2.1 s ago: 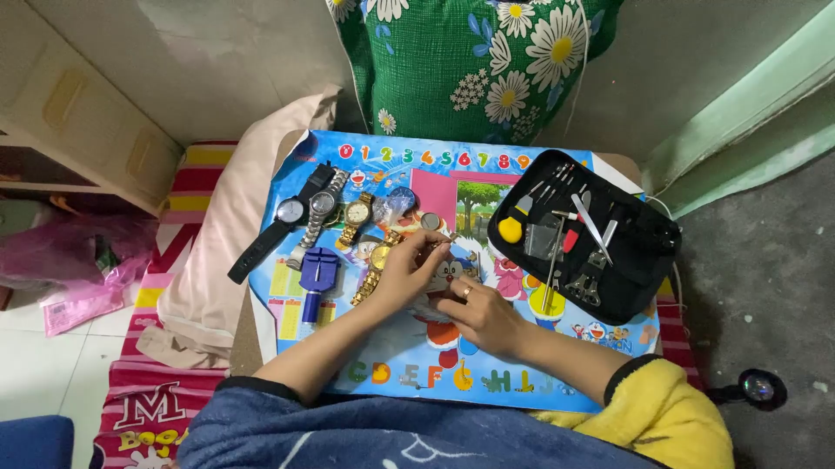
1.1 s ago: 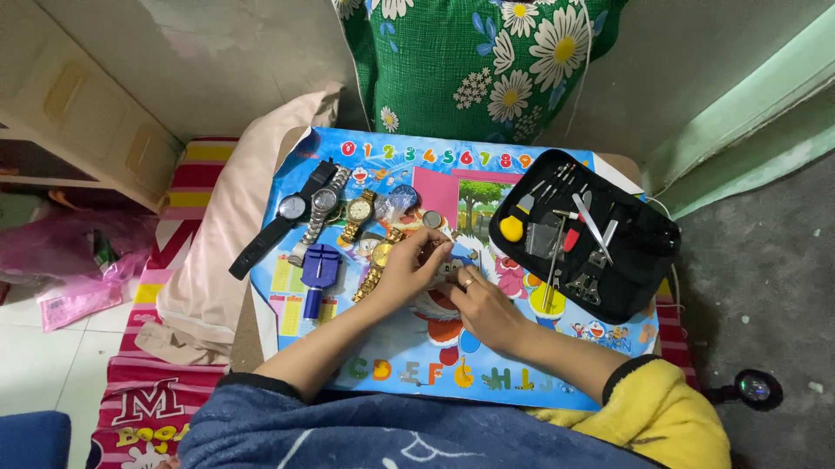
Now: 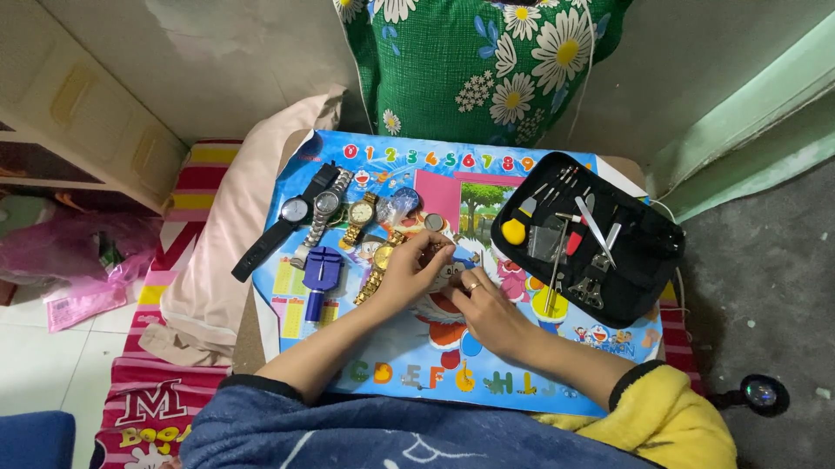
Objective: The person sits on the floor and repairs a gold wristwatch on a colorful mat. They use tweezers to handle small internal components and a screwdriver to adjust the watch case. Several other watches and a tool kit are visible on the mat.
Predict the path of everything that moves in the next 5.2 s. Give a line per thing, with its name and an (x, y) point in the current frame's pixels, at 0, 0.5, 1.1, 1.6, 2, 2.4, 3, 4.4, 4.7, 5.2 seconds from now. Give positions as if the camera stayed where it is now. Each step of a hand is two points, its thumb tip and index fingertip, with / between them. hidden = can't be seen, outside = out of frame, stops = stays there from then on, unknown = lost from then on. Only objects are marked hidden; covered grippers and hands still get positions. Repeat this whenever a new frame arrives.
gold wristwatch with metal link band: (434, 246) (433, 248) (434, 247) (433, 247) (433, 246) (434, 248) (439, 254) (446, 263) stops
left hand: (453, 250)/(453, 249) (452, 250)/(454, 249) (452, 250)/(453, 248) (452, 249)/(453, 247) (451, 248)/(453, 248) (451, 248)/(452, 248) (456, 255)/(457, 252) (461, 268)/(461, 267) (462, 270)/(462, 269) (461, 275)/(462, 274)
right hand: (465, 301)/(445, 291) (458, 301)/(446, 297) (452, 300)/(446, 295) (452, 298)/(453, 300) (452, 296)/(453, 298) (450, 297)/(448, 299) (472, 286)/(462, 287) (467, 275)/(461, 259) stops

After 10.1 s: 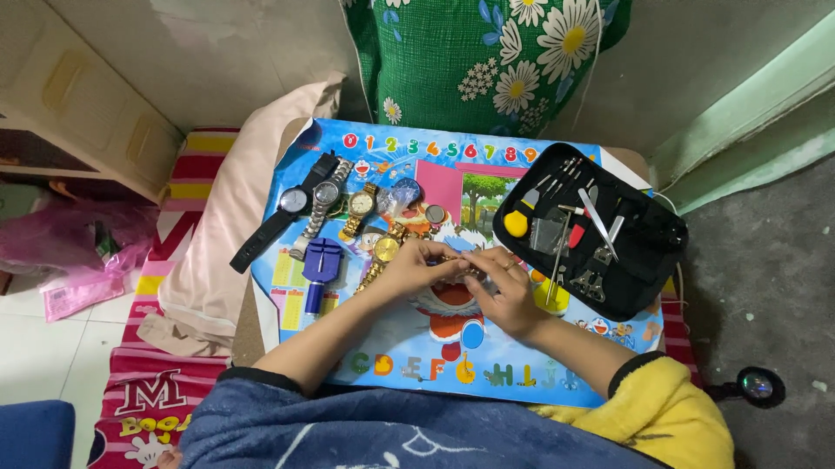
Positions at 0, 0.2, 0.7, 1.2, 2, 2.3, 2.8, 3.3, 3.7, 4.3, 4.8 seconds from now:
gold wristwatch with metal link band: (450, 258) (450, 258) (456, 264) (458, 266) (453, 262) (452, 259) (453, 260) (453, 261) (451, 260) (415, 218) (420, 224)
left hand: (464, 266)/(465, 267) (465, 267)/(465, 269) (466, 272)/(468, 271) (469, 278)/(470, 272) (465, 271)/(466, 266) (466, 268)/(465, 264) (469, 269)/(468, 264) (469, 270)/(468, 265) (465, 271)/(464, 264) (428, 217)/(429, 213) (439, 224)/(440, 221)
right hand: (463, 272)/(460, 254) (466, 270)/(462, 257) (465, 273)/(468, 264) (464, 274)/(467, 266) (464, 271)/(466, 260) (464, 271)/(465, 257) (467, 269)/(467, 256) (467, 271)/(468, 259) (467, 268)/(468, 258) (478, 249)/(475, 248) (470, 237)/(463, 241)

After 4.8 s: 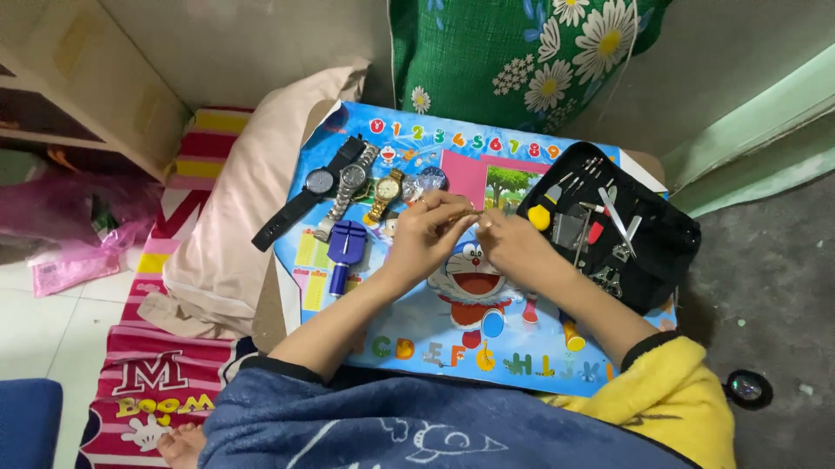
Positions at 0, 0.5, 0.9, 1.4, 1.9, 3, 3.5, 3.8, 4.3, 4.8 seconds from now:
gold wristwatch with metal link band: (457, 215) (464, 223) (467, 223) (470, 223) (470, 223) (481, 234) stops
left hand: (475, 217)/(477, 213) (480, 228)/(480, 223) (479, 230)/(478, 225) (481, 226)/(482, 219) (484, 231)/(486, 226) (493, 242)/(495, 236) (491, 240)/(493, 234) (491, 242)/(494, 236) (487, 241)/(489, 236) (482, 243)/(484, 237)
right hand: (494, 232)/(487, 236) (509, 232)/(510, 229) (508, 225)/(505, 221) (485, 250)/(484, 246) (484, 251)/(483, 239) (502, 230)/(498, 226) (503, 233)/(493, 227) (501, 232)/(491, 226) (499, 235)/(488, 230) (500, 235)/(488, 234)

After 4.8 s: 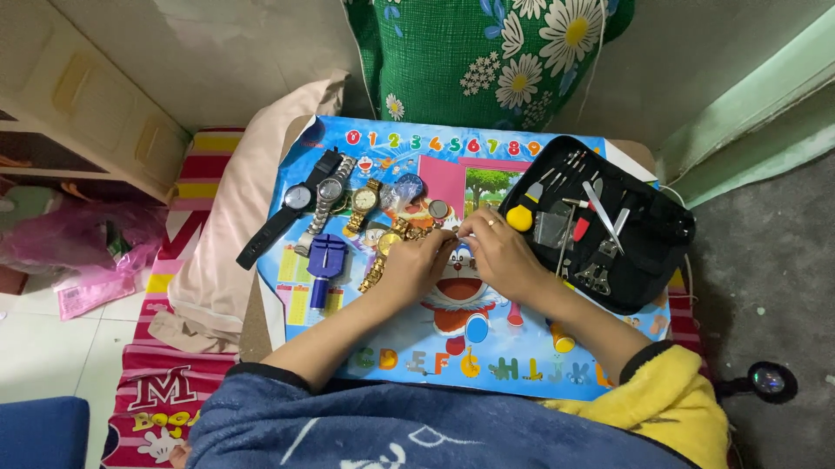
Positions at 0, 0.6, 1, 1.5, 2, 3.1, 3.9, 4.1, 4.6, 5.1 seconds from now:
gold wristwatch with metal link band: (449, 236) (448, 238) (447, 233) (445, 231) (410, 210) (433, 226) (439, 231) stops
left hand: (452, 245)/(453, 239) (454, 246)/(457, 238) (449, 242)/(453, 233) (447, 240)/(451, 231) (414, 209)/(416, 203) (439, 227)/(442, 220) (446, 237)/(449, 231) stops
right hand: (469, 235)/(457, 235) (469, 232)/(458, 231) (471, 231)/(462, 220) (471, 227)/(463, 222) (450, 247)/(447, 237) (460, 217)/(460, 213) (456, 227)/(450, 225) stops

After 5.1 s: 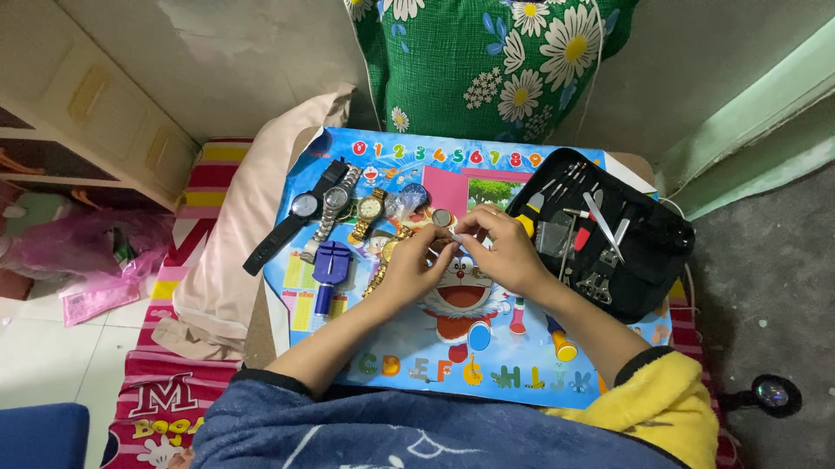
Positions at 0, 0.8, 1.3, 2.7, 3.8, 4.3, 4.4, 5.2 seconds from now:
right hand: (464, 237)/(456, 233) (462, 237)/(457, 233) (463, 235)/(456, 233) (463, 235)/(457, 234) (463, 241)/(455, 241) (455, 249)/(453, 237) (454, 248)/(452, 237) (481, 243)/(478, 223)

